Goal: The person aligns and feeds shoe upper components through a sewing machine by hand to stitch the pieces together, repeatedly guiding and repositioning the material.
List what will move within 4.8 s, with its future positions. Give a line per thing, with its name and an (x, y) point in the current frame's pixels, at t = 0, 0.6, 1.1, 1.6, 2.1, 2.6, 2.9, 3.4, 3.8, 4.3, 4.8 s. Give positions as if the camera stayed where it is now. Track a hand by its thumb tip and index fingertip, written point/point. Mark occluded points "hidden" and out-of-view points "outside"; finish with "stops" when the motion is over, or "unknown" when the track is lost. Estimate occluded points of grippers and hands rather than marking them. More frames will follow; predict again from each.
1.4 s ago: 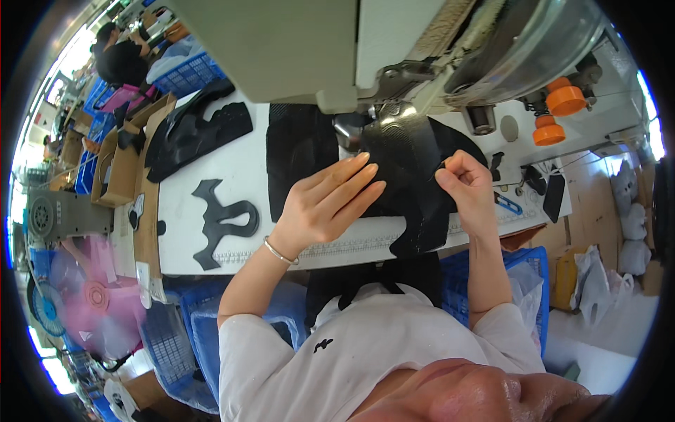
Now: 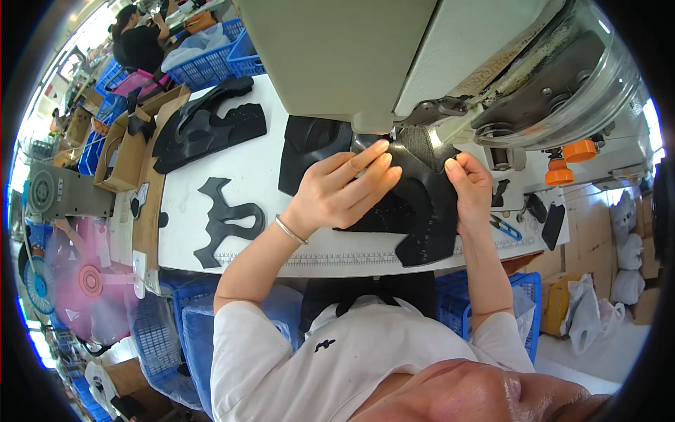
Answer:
black mesh shoe upper: (401, 174) (403, 180) (396, 174) (400, 175) (407, 170) (412, 164) (417, 159) (423, 162) (390, 169) (365, 181) (387, 219)
left hand: (380, 175)/(391, 171) (379, 205)/(389, 175) (391, 203)/(401, 189) (384, 175)/(398, 164) (400, 172)/(407, 156) (394, 169)/(398, 154) (377, 157)/(382, 148) (358, 115)/(363, 105) (349, 133)/(325, 92) (324, 204)/(310, 176) (354, 223)/(361, 224)
right hand: (445, 163)/(445, 165) (419, 178)/(431, 195) (413, 168)/(421, 187) (422, 145)/(428, 154) (432, 146)/(438, 128) (442, 162)/(422, 139) (436, 178)/(417, 154) (442, 151)/(422, 133) (427, 185)/(426, 166) (392, 212)/(388, 210) (413, 234)/(411, 232)

